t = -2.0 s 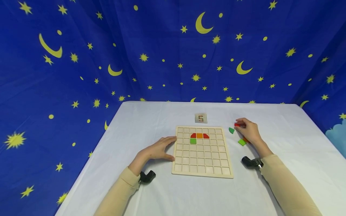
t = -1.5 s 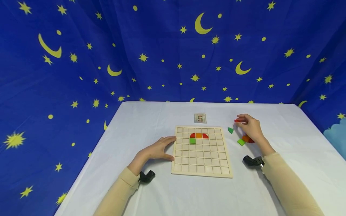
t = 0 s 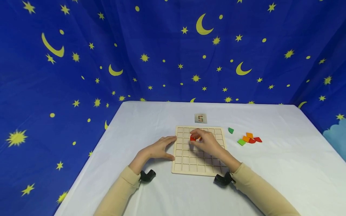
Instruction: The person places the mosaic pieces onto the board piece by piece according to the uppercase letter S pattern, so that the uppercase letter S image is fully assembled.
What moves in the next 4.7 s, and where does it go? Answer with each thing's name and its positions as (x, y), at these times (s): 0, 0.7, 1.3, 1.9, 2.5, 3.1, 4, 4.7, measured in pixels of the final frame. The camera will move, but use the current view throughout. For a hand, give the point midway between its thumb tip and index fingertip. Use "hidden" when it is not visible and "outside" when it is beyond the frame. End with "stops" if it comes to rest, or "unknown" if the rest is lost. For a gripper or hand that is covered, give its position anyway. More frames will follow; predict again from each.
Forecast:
red quarter-circle tile: (193, 139) (193, 145) stops
right hand: (189, 138) (188, 144) (188, 142) (233, 127) (258, 129) (254, 133) (248, 133) (249, 130)

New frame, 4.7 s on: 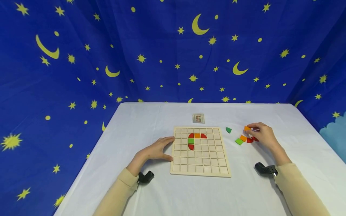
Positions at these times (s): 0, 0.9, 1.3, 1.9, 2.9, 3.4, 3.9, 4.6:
orange square tile: (247, 128) (222, 130) (211, 130) (203, 139) (198, 146) stops
right hand: (247, 129) (221, 130) (209, 132) (200, 140) (196, 147) (193, 145) (201, 135) (230, 127)

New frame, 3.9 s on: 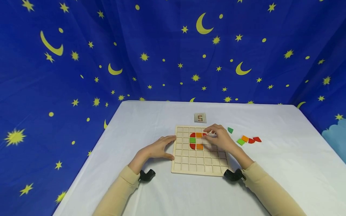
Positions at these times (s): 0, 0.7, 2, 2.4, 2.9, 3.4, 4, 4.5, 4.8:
dark green quarter-circle tile: (230, 130) (230, 130) (228, 131) (228, 132) (228, 133) (228, 133) (233, 126) (216, 135) (209, 140)
right hand: (203, 135) (232, 127) (227, 130) (228, 132) (227, 132) (226, 133) (230, 127) (213, 136) (206, 142)

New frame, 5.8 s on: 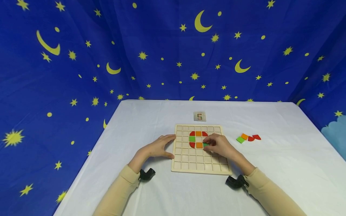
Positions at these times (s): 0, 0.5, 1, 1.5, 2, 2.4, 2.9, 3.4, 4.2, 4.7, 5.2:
light green square tile: (240, 140) (240, 140) (240, 140) (240, 139) (241, 134) (241, 130) (220, 138) (208, 149) stops
right hand: (203, 145) (231, 124) (240, 134) (237, 139) (239, 135) (238, 130) (217, 139) (205, 151) (204, 153) (205, 151) (236, 131)

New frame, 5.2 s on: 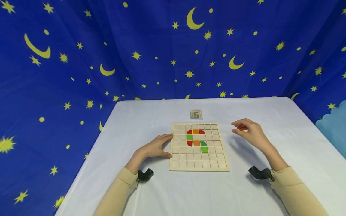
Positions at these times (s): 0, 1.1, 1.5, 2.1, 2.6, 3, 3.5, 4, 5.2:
red quarter-circle tile: hidden (252, 131) (251, 131) (252, 129) (241, 127) (221, 137) (208, 153) (205, 156) (204, 155)
right hand: (231, 128) (250, 130) (248, 130) (249, 128) (238, 127) (218, 137) (203, 153) (201, 158) (201, 155)

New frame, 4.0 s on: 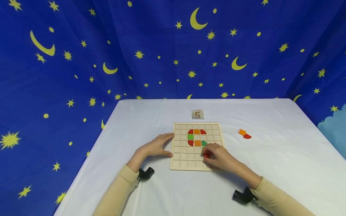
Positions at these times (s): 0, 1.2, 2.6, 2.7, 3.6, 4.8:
orange square tile: (242, 132) (242, 132) (242, 132) (242, 132) (243, 129) (199, 153)
right hand: (202, 158) (202, 154) (246, 127) (245, 128) (243, 128) (197, 153)

